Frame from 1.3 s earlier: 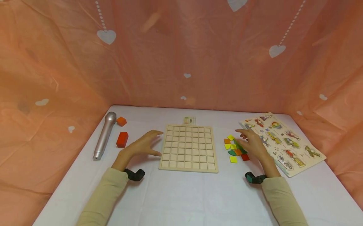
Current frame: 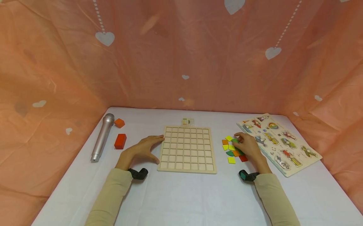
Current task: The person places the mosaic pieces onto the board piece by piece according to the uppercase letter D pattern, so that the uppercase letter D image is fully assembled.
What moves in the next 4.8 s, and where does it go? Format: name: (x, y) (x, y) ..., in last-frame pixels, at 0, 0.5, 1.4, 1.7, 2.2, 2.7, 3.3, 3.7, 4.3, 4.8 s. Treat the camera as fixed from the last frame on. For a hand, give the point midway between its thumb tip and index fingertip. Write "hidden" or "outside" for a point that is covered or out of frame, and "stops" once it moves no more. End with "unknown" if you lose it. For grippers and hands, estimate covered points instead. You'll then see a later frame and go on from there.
light green square tile: (235, 141) (217, 131) (181, 132) (176, 134) stops
right hand: (231, 139) (214, 131) (177, 133) (172, 133) (172, 135) (177, 131) (218, 131) (231, 142) (237, 147) (235, 146)

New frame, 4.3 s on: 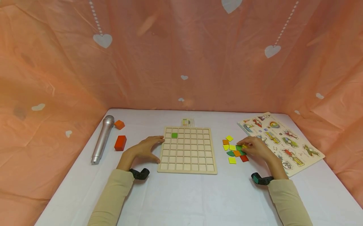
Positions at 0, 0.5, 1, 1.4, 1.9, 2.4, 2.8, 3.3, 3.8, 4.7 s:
light green square tile: (239, 148) (239, 146) (229, 137) (202, 132) (183, 134) stops
yellow mosaic tile: (230, 139) (230, 139) (230, 139) (230, 139) (230, 139) (230, 139) (230, 139) (230, 139) (230, 139) (219, 131)
right hand: (238, 147) (236, 146) (226, 137) (199, 133) (179, 134) (177, 136) (180, 134) (208, 131) (229, 136) (216, 132)

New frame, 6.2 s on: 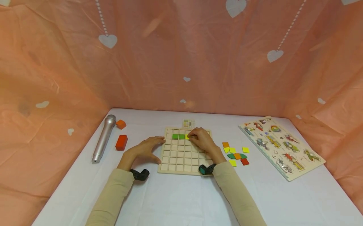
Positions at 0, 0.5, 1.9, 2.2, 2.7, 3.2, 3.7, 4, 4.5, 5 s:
dark green quarter-circle tile: (231, 156) (231, 156) (230, 156) (230, 155) (231, 155) (222, 146) (201, 139) (196, 141) stops
right hand: (186, 138) (186, 138) (228, 156) (227, 156) (228, 156) (220, 144) (201, 138) (196, 140) stops

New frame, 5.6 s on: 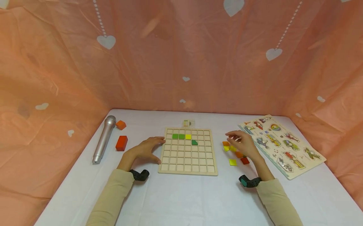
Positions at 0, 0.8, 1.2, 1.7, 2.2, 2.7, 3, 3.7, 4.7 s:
red square tile: (245, 161) (245, 161) (245, 161) (245, 161) (245, 161) (245, 161) (245, 161) (245, 160) (208, 145)
right hand: (224, 137) (236, 146) (235, 147) (231, 149) (226, 152) (230, 147) (235, 151) (241, 159) (204, 148)

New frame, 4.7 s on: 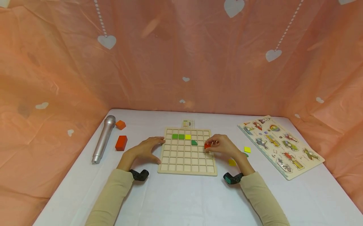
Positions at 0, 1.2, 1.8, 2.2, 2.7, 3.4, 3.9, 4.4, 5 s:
red square tile: (208, 146) (194, 148) stops
dark green quarter-circle tile: hidden hidden hidden (244, 154) (245, 154) (225, 152) (197, 153) (194, 154) (194, 154)
right hand: (204, 148) (192, 150) (216, 145) (240, 152) (242, 155) (224, 152) (196, 153) (193, 157) (192, 153)

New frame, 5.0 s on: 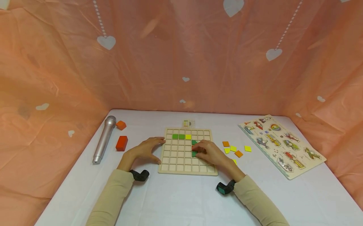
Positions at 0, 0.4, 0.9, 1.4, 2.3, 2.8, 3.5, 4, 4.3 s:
yellow quarter-circle tile: (227, 150) (227, 150) (227, 150) (227, 151) (196, 155) (188, 161) stops
right hand: (192, 153) (206, 144) (223, 143) (224, 152) (193, 157) (185, 162) (189, 153) (212, 141) (221, 141)

